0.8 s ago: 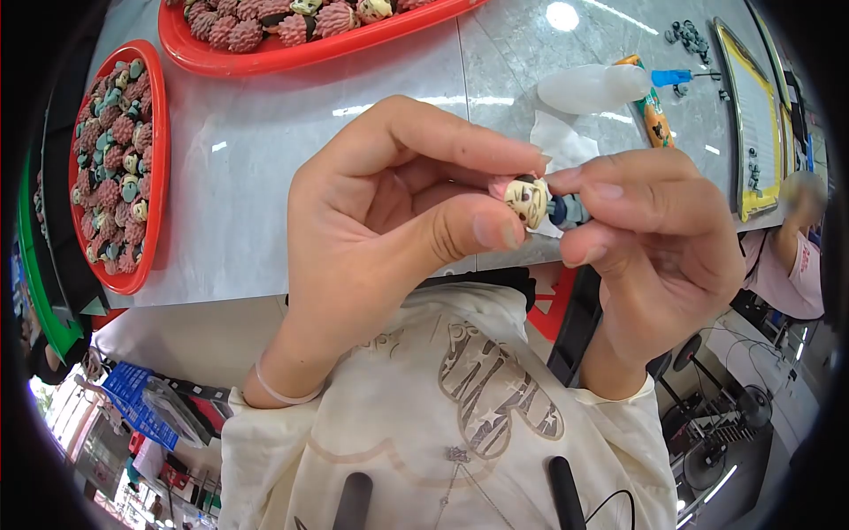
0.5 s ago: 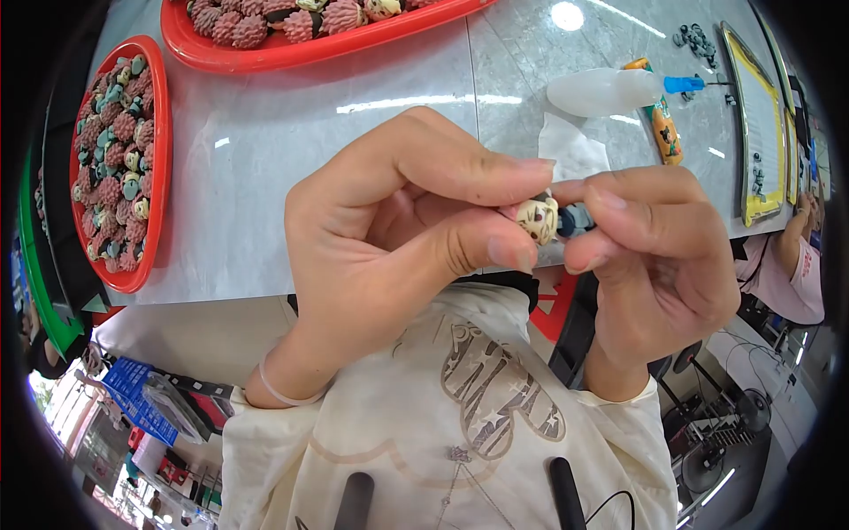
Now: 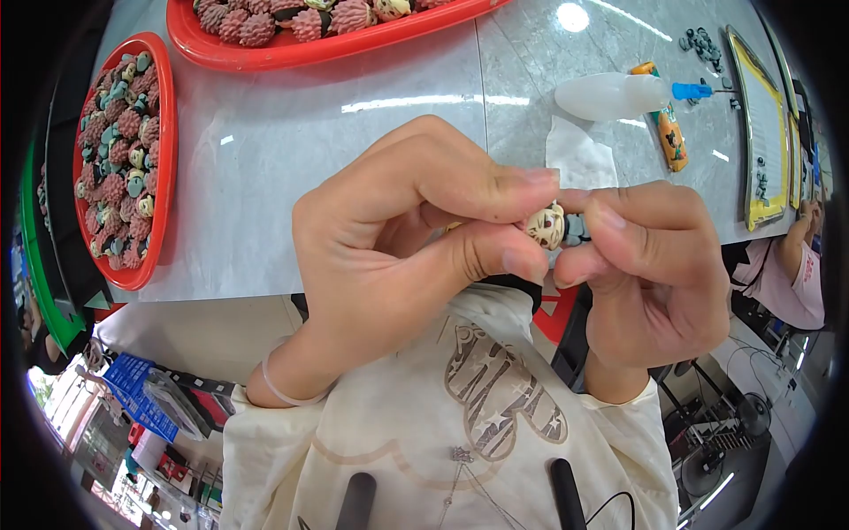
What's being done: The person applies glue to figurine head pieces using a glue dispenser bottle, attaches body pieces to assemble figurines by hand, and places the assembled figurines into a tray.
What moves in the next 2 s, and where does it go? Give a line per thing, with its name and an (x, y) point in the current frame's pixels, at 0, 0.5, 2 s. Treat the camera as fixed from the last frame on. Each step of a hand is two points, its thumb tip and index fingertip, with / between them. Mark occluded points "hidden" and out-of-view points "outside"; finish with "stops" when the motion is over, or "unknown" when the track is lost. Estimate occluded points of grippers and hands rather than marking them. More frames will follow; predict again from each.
small figurine with cream and pink head and blue-gray body: (554, 228) (329, 129) hidden
left hand: (541, 279)/(519, 191) (365, 213)/(331, 81) (98, 143)/(88, 107)
right hand: (574, 245)/(607, 217) (593, 378)/(637, 179) (647, 199)/(641, 179)

